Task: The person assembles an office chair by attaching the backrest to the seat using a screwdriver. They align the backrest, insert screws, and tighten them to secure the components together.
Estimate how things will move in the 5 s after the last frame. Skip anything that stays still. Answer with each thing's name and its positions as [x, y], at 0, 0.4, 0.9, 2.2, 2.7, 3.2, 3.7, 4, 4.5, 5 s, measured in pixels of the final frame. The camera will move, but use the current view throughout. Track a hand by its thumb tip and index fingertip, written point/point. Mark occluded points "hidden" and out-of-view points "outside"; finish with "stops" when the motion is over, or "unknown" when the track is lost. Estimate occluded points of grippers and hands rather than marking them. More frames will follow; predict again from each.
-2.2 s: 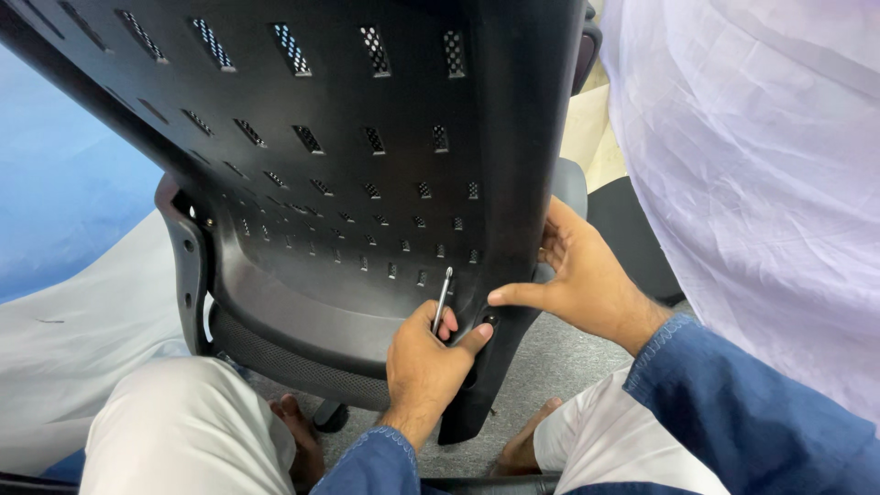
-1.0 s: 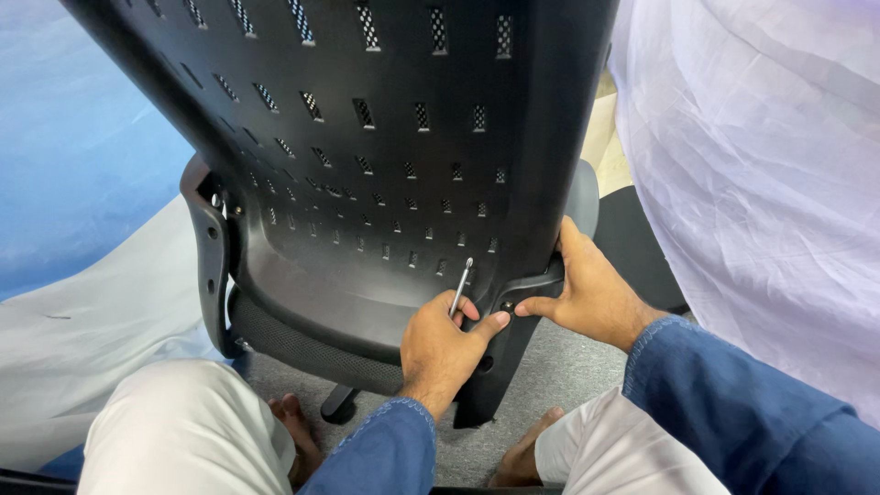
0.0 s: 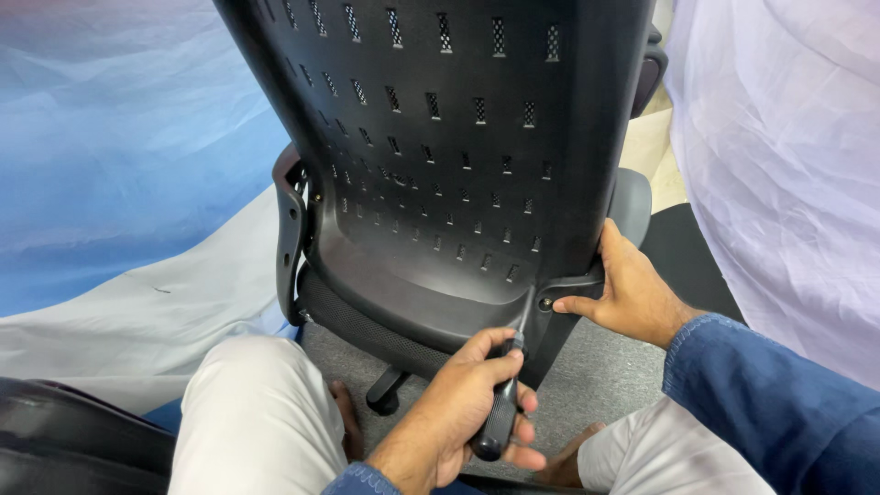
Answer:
black-handled screwdriver: [512, 360] [518, 365] [508, 361] [498, 361] [495, 353] [495, 357] [503, 355] [501, 354] [488, 350] [487, 349]
small brass screw: [546, 302] [546, 302] [542, 299] [541, 296] [545, 294] [542, 294] [541, 294] [540, 296] [532, 305] [526, 299]
left hand: [518, 360]/[514, 348] [524, 385]/[516, 362] [511, 406]/[493, 351] [492, 417]/[478, 352] [490, 401]/[480, 346] [494, 400]/[478, 347] [507, 397]/[487, 340] [508, 392]/[493, 342] [488, 377]/[474, 335] [484, 364]/[478, 359]
right hand: [556, 308]/[573, 227] [558, 303]/[580, 232] [557, 301]/[582, 233] [560, 294]/[571, 224] [564, 292]/[574, 219] [562, 291]/[573, 226] [562, 290]/[572, 221] [560, 291]/[572, 215] [558, 301]/[566, 233] [553, 301]/[567, 233]

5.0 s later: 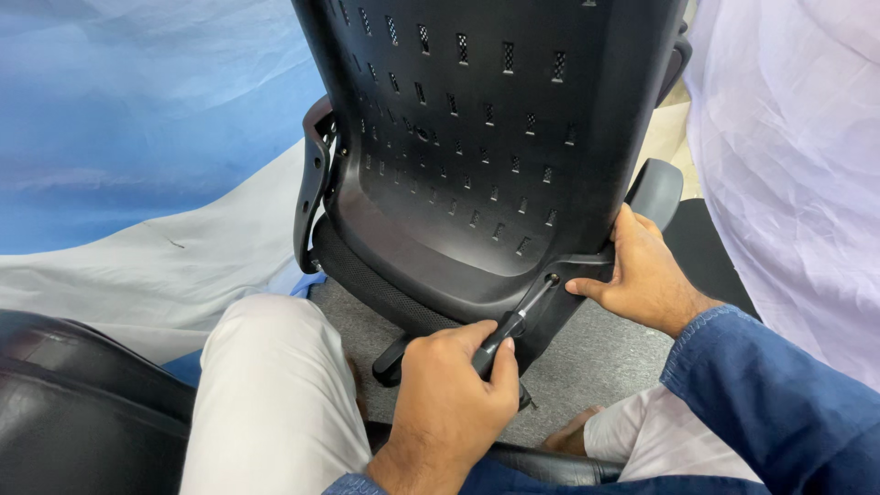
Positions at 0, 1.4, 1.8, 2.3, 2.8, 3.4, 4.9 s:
black-handled screwdriver: [507, 326] [473, 333] [487, 330] [489, 322] [477, 338] [483, 321] [483, 325]
black office chair with perforated backrest: [476, 159] [471, 152] [470, 147] [469, 144] [468, 143] [471, 143] [472, 151]
left hand: [505, 340]/[497, 336] [440, 325]/[462, 335] [455, 312]/[481, 357] [477, 324]/[477, 295] [483, 361]/[456, 299] [472, 326]/[414, 284] [444, 307]/[473, 352]

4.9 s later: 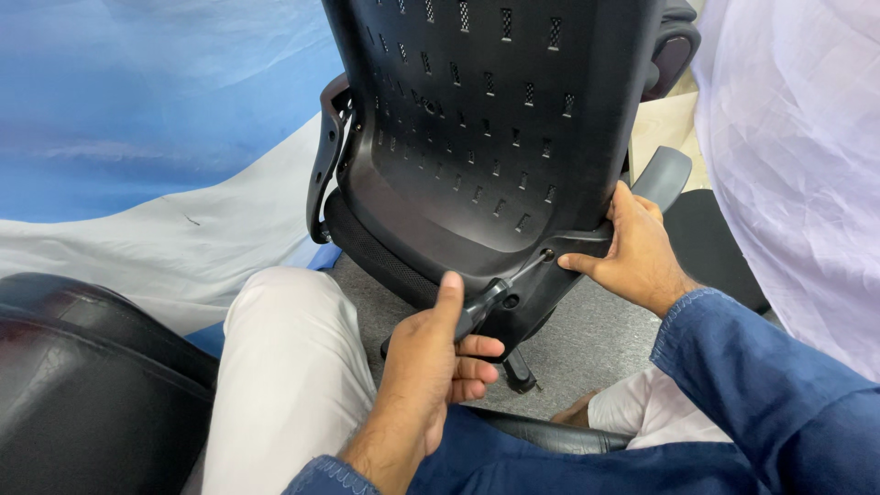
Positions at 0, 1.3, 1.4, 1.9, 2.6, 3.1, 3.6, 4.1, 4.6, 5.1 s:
black-handled screwdriver: [488, 298] [486, 302] [482, 302] [493, 305] [488, 307] [498, 304] [509, 287] [493, 303] [486, 299] [486, 293]
left hand: [451, 280]/[478, 325] [484, 311]/[477, 321] [480, 314]/[477, 321] [491, 351]/[477, 310] [464, 296]/[484, 326] [499, 327]/[482, 311] [505, 293]/[493, 294] [473, 290]/[487, 323] [488, 318]/[478, 296] [465, 296]/[472, 286]
right hand: [564, 265]/[594, 200] [564, 279]/[582, 213] [561, 278]/[588, 222] [566, 275]/[589, 234] [563, 272]/[580, 225] [565, 272]/[582, 227] [562, 272]/[578, 225] stops

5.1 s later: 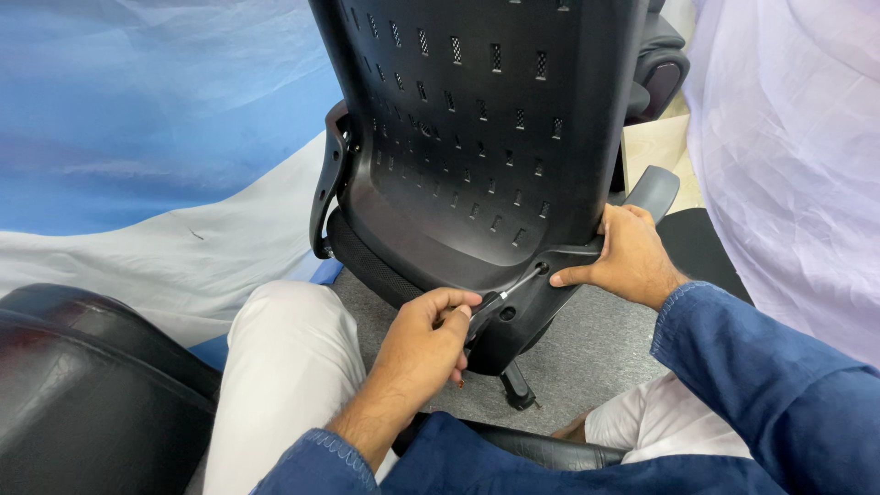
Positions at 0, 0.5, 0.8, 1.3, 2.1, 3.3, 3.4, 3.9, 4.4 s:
left hand: [465, 309]/[472, 299] [471, 305]/[489, 340] [497, 314]/[499, 342] [477, 281]/[460, 303] [413, 279]/[461, 321] [451, 304]/[475, 333] [462, 306]/[480, 333] [474, 316]/[455, 286] [428, 276]/[444, 310]

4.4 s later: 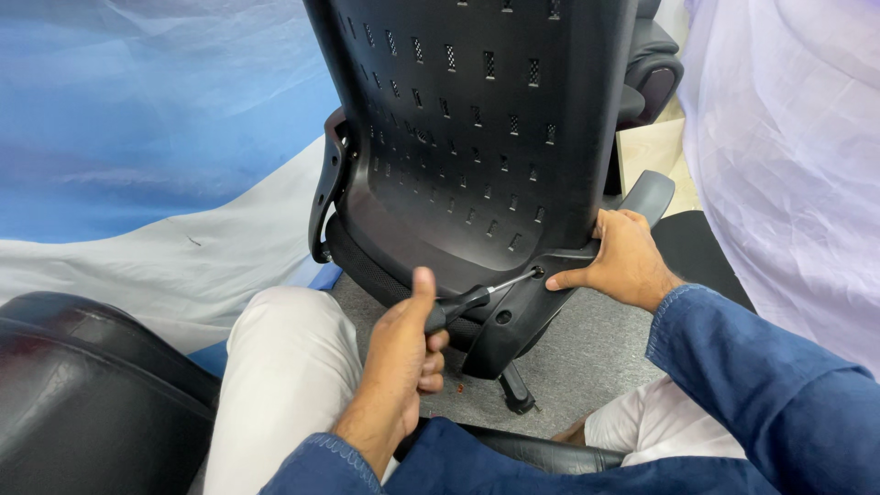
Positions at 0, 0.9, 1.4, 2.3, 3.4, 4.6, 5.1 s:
black-handled screwdriver: [470, 298] [484, 307] [486, 299] [477, 302] [483, 304] [499, 318] [492, 319]
left hand: [421, 283]/[438, 316] [485, 326]/[466, 287] [463, 265]/[480, 295] [459, 281]/[479, 321] [459, 294]/[462, 296] [504, 343]/[482, 338] [475, 332]/[476, 320]

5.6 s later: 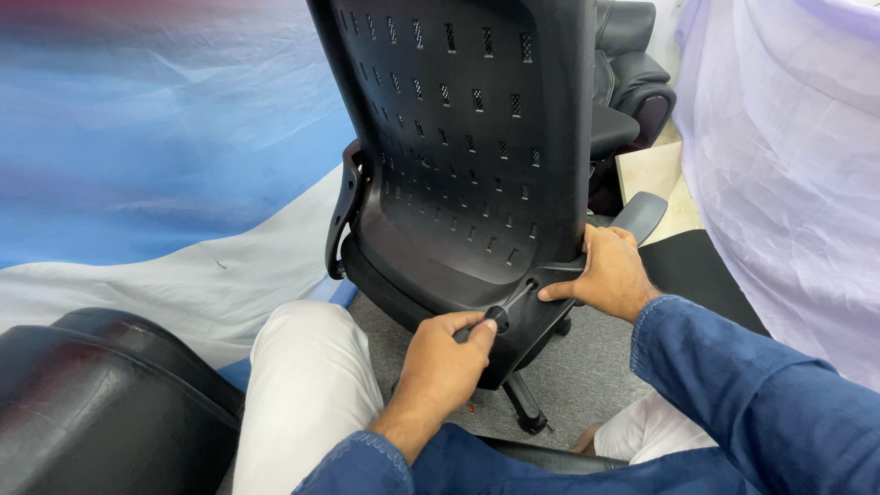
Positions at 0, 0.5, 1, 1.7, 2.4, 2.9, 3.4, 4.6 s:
black-handled screwdriver: [491, 315] [479, 309] [481, 314] [480, 323] [490, 322] [481, 317] [474, 314] [473, 307]
left hand: [491, 323]/[488, 320] [452, 305]/[450, 276] [471, 305]/[479, 322] [450, 309]/[452, 333] [487, 331]/[473, 330] [486, 335]/[461, 315] [443, 308]/[455, 314] [447, 291]/[457, 313]

